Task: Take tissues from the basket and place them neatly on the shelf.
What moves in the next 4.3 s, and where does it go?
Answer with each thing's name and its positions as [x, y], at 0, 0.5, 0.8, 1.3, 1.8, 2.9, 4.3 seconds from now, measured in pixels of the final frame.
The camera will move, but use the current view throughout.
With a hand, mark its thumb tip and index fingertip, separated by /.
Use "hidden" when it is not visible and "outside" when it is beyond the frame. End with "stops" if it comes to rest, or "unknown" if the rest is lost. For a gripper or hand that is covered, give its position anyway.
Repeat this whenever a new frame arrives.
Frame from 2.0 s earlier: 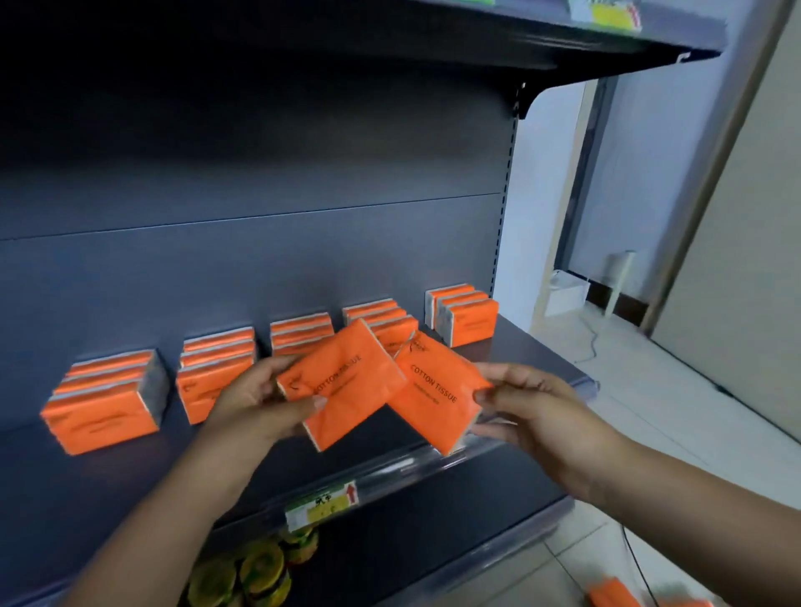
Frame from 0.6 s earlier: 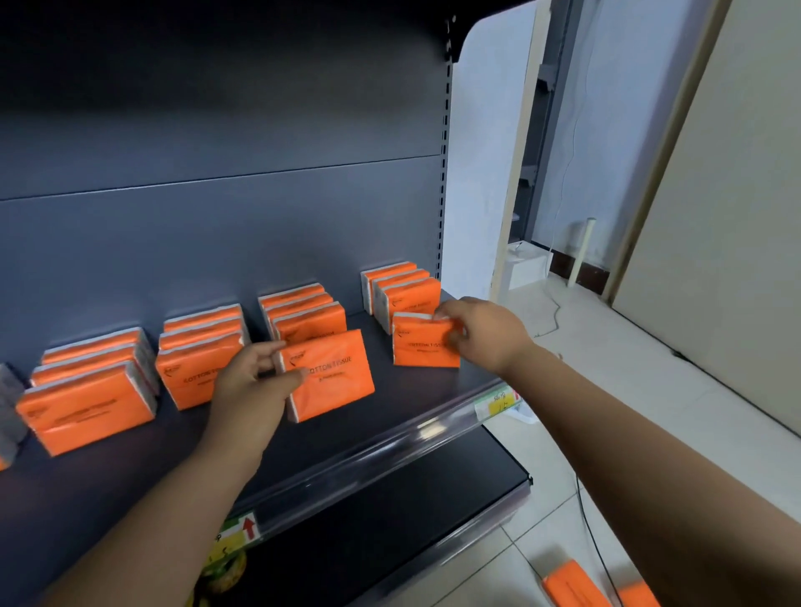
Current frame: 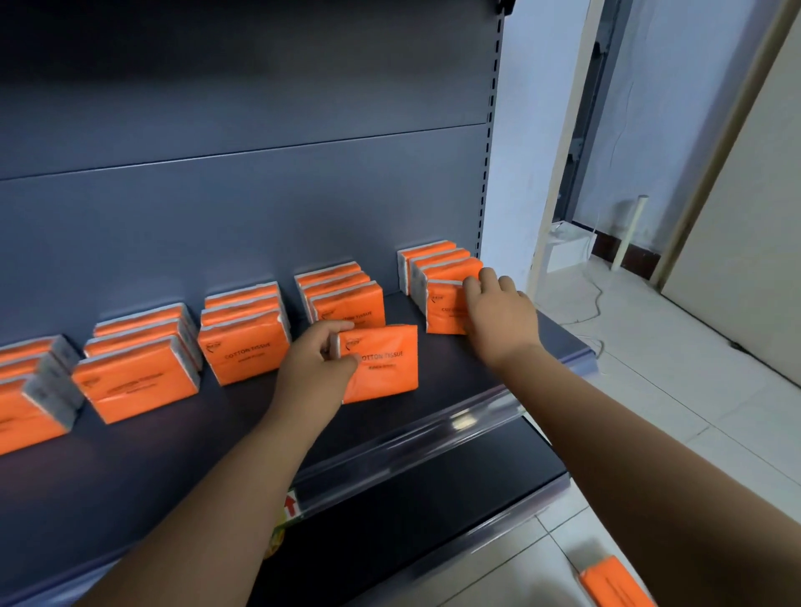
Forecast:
orange tissue pack: [453, 308] [457, 302] [456, 301] [455, 301] [476, 288] [457, 301] [457, 301]
orange tissue pack: [377, 362] [372, 363] [375, 365] [369, 367] [370, 360] [360, 331] [371, 318]
left hand: [354, 357]/[358, 322] [350, 358]/[352, 324] [353, 361]/[354, 328] [346, 364]/[346, 332] [348, 361]/[342, 330] [333, 360]/[330, 320] outside
right hand: [482, 315]/[477, 296] [490, 308]/[482, 287] [480, 304]/[476, 282] [478, 306]/[476, 281] [429, 287]/[423, 276] [397, 295]/[393, 307] [28, 419]/[95, 339]

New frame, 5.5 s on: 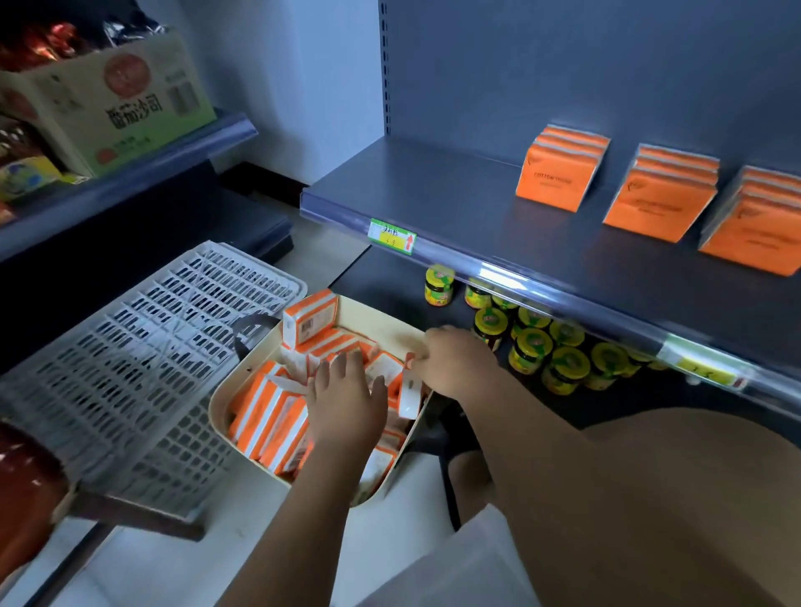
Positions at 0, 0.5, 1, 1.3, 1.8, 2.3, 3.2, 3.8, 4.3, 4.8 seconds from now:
orange tissue pack: [390, 374] [387, 369] [387, 366] [395, 281] [613, 157] outside outside [781, 286] [769, 262] [771, 251]
orange tissue pack: hidden [344, 385] [357, 359] [380, 304] [537, 191] outside [725, 247] [675, 247] [665, 235] [667, 230]
left hand: [377, 375]/[358, 353] [352, 412]/[343, 396] [344, 369]/[343, 346] [363, 332]/[372, 296] [513, 208]/[501, 148] outside [687, 244]/[696, 208] [636, 240]/[666, 217] [619, 228]/[646, 198] [607, 232]/[651, 204]
right hand: [414, 360]/[429, 350] [389, 370]/[392, 368] [396, 342]/[399, 346] [421, 297]/[424, 284] [648, 161]/[657, 164] outside outside outside outside [800, 265]/outside

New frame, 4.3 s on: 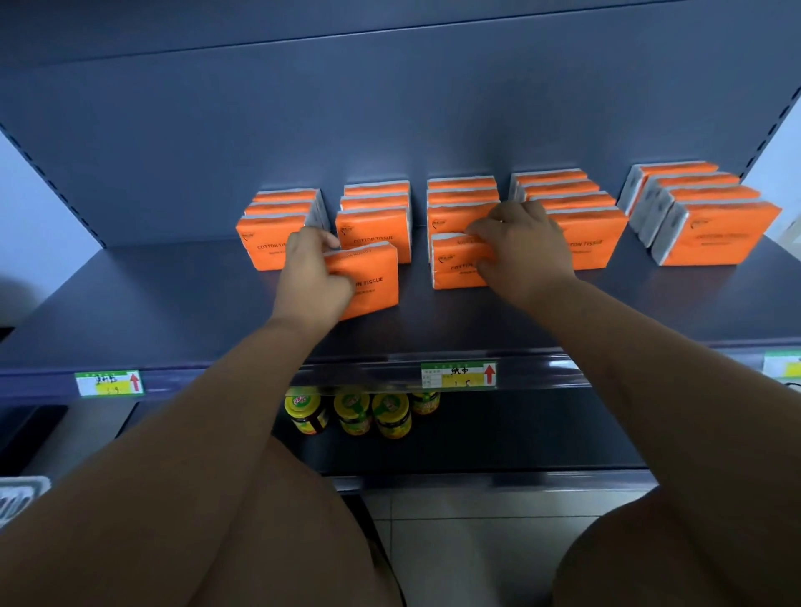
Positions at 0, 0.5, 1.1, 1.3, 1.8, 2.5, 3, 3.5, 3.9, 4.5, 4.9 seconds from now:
orange tissue pack: [463, 262] [464, 253] [462, 250] [460, 251] [475, 246] stops
orange tissue pack: [362, 279] [369, 273] [371, 272] [370, 269] [369, 266] [375, 254] [373, 250] [373, 252] [379, 244] stops
left hand: [333, 281]/[339, 247] [329, 287]/[353, 247] [333, 284]/[356, 247] [325, 278]/[344, 232] [323, 261]/[322, 259] [342, 256]/[339, 244] [345, 256]/[336, 239] [313, 234]/[323, 246] [266, 235]/[255, 230] outside outside/[59, 602]
right hand: [486, 260]/[475, 227] [484, 255]/[477, 216] [487, 251]/[483, 213] [481, 259]/[470, 204] [392, 268]/[396, 252] [374, 267]/[378, 241] [367, 268]/[363, 241] [376, 271]/[379, 268] [328, 255]/[336, 253] outside [91, 588]/[117, 538]

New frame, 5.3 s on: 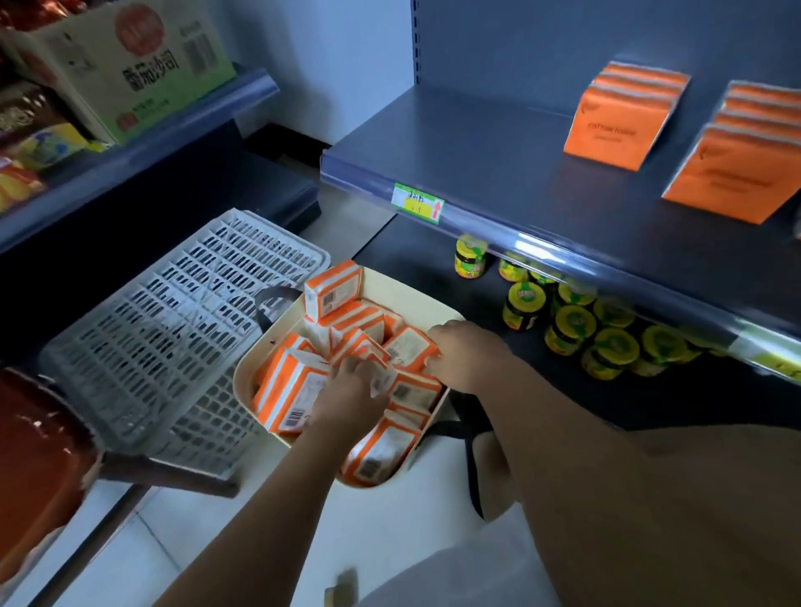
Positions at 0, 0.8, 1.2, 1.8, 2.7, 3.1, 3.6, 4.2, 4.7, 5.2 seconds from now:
orange tissue pack: [373, 378] [373, 345] [369, 247] [525, 166] [650, 166] [615, 158] [603, 146] [596, 150] [588, 145] [598, 148]
orange tissue pack: [414, 394] [409, 368] [424, 281] [659, 224] outside [769, 206] [759, 187] [750, 186] [758, 189] [719, 210]
left hand: [387, 388]/[378, 368] [364, 351]/[361, 341] [334, 249]/[346, 252] [525, 198]/[460, 124] [639, 162]/[650, 114] [607, 141]/[626, 119] [610, 147]/[620, 121] [580, 146]/[615, 119] [595, 142]/[564, 104] [584, 143]/[562, 144]
right hand: [432, 356]/[438, 348] [414, 343]/[409, 337] [418, 238]/[425, 255] [704, 182]/[695, 192] outside outside [793, 176]/[792, 160] [779, 186]/outside [791, 195]/outside [754, 218]/[762, 169]

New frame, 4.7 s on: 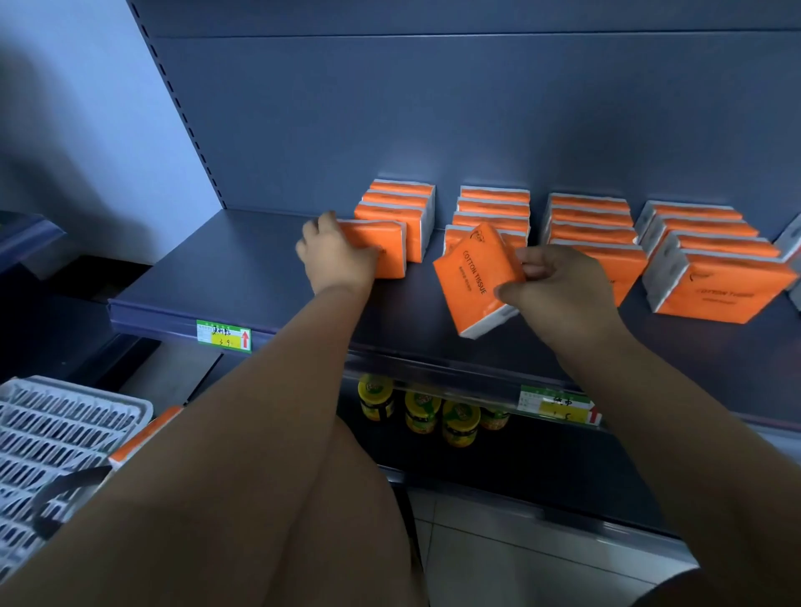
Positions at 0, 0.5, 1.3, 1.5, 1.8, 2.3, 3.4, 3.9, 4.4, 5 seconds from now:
orange tissue pack: [373, 249] [384, 248] [384, 240] [378, 230] stops
orange tissue pack: [481, 280] [462, 301] [421, 286] [391, 277] [365, 265] [362, 258] [368, 265] stops
orange tissue pack: hidden hidden hidden hidden hidden hidden hidden outside outside [145, 584]
left hand: [371, 251]/[337, 223] [366, 250]/[349, 254] [382, 221]/[378, 256] [373, 239]/[370, 263] [345, 221]/[325, 244] [337, 229]/[328, 243] [329, 231]/[306, 229] [23, 448]/outside [82, 538]/[52, 510] [168, 586]/[146, 583]
right hand: [500, 283]/[514, 244] [487, 303]/[477, 265] [452, 283]/[434, 252] [413, 272]/[418, 241] [384, 250]/[397, 235] [390, 259]/[394, 239] [361, 251]/[369, 235] [20, 427]/[75, 353] [63, 502]/[115, 480] [199, 572]/[200, 547]

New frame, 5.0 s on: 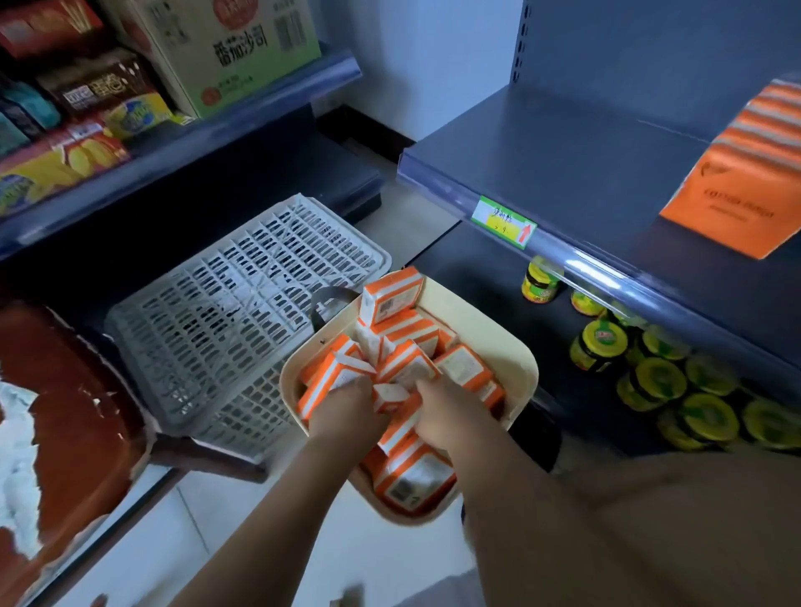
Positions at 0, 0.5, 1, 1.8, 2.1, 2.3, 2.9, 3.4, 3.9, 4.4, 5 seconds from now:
orange tissue pack: [382, 398] [390, 382] [388, 327] outside hidden hidden outside outside outside outside outside
orange tissue pack: [402, 423] [412, 406] [436, 368] outside hidden hidden hidden hidden outside outside outside
left hand: [391, 408]/[373, 395] [385, 392]/[378, 381] [395, 331]/[377, 337] [782, 113]/[715, 125] outside outside outside outside outside outside outside
right hand: [418, 412]/[416, 393] [428, 385]/[429, 383] [445, 331]/[451, 331] outside outside unknown

